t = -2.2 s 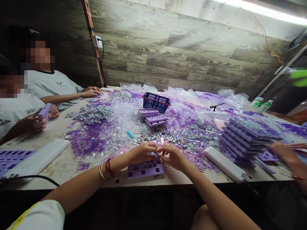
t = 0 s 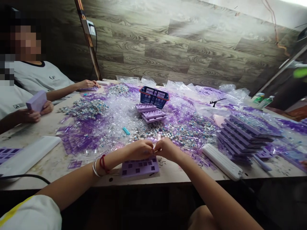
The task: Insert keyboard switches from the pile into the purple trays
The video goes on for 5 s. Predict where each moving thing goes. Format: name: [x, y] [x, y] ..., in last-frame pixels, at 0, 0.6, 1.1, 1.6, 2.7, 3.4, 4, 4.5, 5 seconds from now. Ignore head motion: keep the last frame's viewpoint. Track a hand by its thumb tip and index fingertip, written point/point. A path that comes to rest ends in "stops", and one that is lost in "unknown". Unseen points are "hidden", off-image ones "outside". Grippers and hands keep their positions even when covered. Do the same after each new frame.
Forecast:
purple switch tray: [140, 166] [140, 166] [140, 166] [143, 165] [146, 158] stops
small keyboard switch: hidden hidden hidden hidden hidden [169, 134] [158, 140] [155, 153] [154, 152]
left hand: [152, 154]/[152, 158] [150, 155]/[149, 158] [151, 154]/[150, 156] [146, 158]/[153, 155] [135, 133]/[140, 135] [97, 139]/[102, 138] [118, 137]/[123, 139] [152, 133]/[156, 130] [149, 146]/[153, 144]
right hand: [156, 152]/[153, 155] [154, 155]/[153, 152] [156, 150]/[152, 150] [172, 137]/[165, 133] [170, 137]/[167, 137] [170, 135]/[169, 135] [158, 143]/[156, 143] [157, 155]/[154, 155] [156, 151]/[153, 154]

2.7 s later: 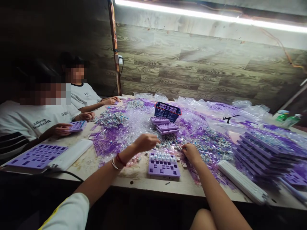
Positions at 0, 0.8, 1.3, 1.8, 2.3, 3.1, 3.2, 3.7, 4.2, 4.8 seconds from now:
small keyboard switch: hidden [184, 146] [174, 149] [171, 162] [170, 161] [169, 156] [169, 156] hidden hidden hidden
left hand: [154, 141]/[157, 143] [122, 144]/[125, 143] [138, 144]/[142, 146] [168, 143]/[171, 141] [166, 155]/[170, 153] [167, 157]/[169, 157] [167, 157]/[169, 157] [166, 156]/[171, 156] [167, 156]/[170, 156] [171, 158]/[171, 157]
right hand: [184, 149]/[181, 149] [185, 147]/[184, 146] [175, 152]/[172, 152] [173, 164]/[170, 164] [172, 160]/[169, 163] [172, 158]/[171, 163] [172, 159]/[171, 163] [172, 159]/[169, 154] [172, 160]/[170, 162] [171, 159]/[169, 156]

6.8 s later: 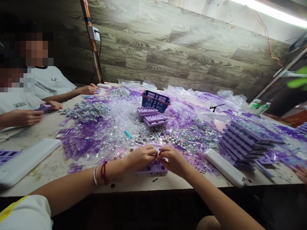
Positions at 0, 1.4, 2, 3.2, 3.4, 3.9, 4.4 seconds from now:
left hand: [157, 158]/[156, 160] [157, 158]/[154, 161] [160, 157]/[155, 161] [155, 156]/[152, 160] [150, 152]/[156, 153] [150, 154]/[157, 156] [129, 136]/[131, 135]
right hand: [161, 158]/[159, 163] [162, 158]/[160, 162] [160, 157]/[158, 163] [163, 155]/[157, 156] [173, 144]/[169, 143] [177, 143]/[174, 140] [174, 142]/[171, 142]

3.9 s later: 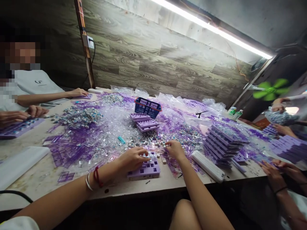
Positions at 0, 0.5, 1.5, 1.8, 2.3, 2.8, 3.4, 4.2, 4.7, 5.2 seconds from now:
small keyboard switch: hidden [163, 145] [146, 161] [145, 160] [144, 156] [142, 153] [146, 155] [147, 155] hidden hidden
left hand: [144, 158]/[150, 159] [123, 141]/[125, 141] [142, 147]/[142, 149] [142, 149]/[143, 151] [142, 151]/[141, 152] [142, 151]/[141, 154] [147, 153]/[143, 155] [148, 157]/[145, 155] [146, 162]/[147, 159] [146, 163]/[147, 160]
right hand: [169, 146]/[166, 145] [166, 146]/[163, 146] [148, 162]/[144, 163] [148, 161]/[144, 162] [149, 159]/[144, 160] [149, 158]/[142, 158] [146, 158]/[147, 158] [148, 158]/[147, 158] [150, 161]/[147, 159] [149, 161]/[146, 164]

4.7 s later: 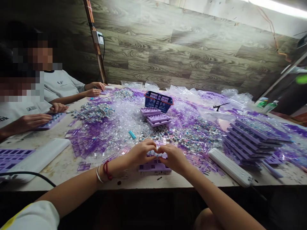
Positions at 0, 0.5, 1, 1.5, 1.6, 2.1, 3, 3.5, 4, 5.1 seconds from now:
small keyboard switch: hidden hidden hidden hidden hidden hidden hidden hidden [182, 139] [151, 155]
left hand: [156, 157]/[157, 154] [157, 158]/[157, 155] [158, 157]/[157, 156] [158, 156]/[156, 156] [158, 156]/[157, 155] [158, 156]/[156, 157] [158, 157]/[157, 160] [157, 156]/[156, 158] [142, 134]/[143, 134] [149, 143]/[149, 141]
right hand: [161, 157]/[158, 154] [159, 156]/[156, 159] [160, 156]/[156, 159] [159, 156]/[156, 158] [159, 156]/[157, 159] [161, 155]/[159, 163] [159, 156]/[158, 161] [160, 155]/[156, 158] [182, 141]/[179, 139] [154, 156]/[149, 157]

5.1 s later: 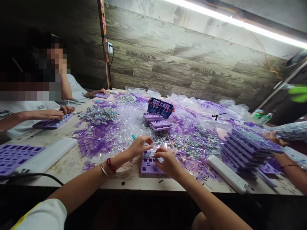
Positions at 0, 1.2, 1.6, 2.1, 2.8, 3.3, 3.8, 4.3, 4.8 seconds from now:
small keyboard switch: [154, 158] [154, 157] [154, 156] [154, 153] [149, 151] [151, 149] [151, 159] [152, 159] [155, 158]
left hand: [153, 146]/[152, 144] [153, 147]/[155, 145] [150, 146]/[153, 146] [148, 150]/[150, 150] [147, 155]/[148, 153] [148, 155]/[148, 153] [149, 146]/[149, 145] stops
right hand: [157, 159]/[152, 159] [156, 158]/[153, 158] [156, 158]/[153, 158] [156, 155]/[153, 154] [151, 156]/[152, 155] [152, 153]/[151, 151] [152, 160]/[150, 160] [154, 160]/[150, 161] [158, 158]/[154, 160]

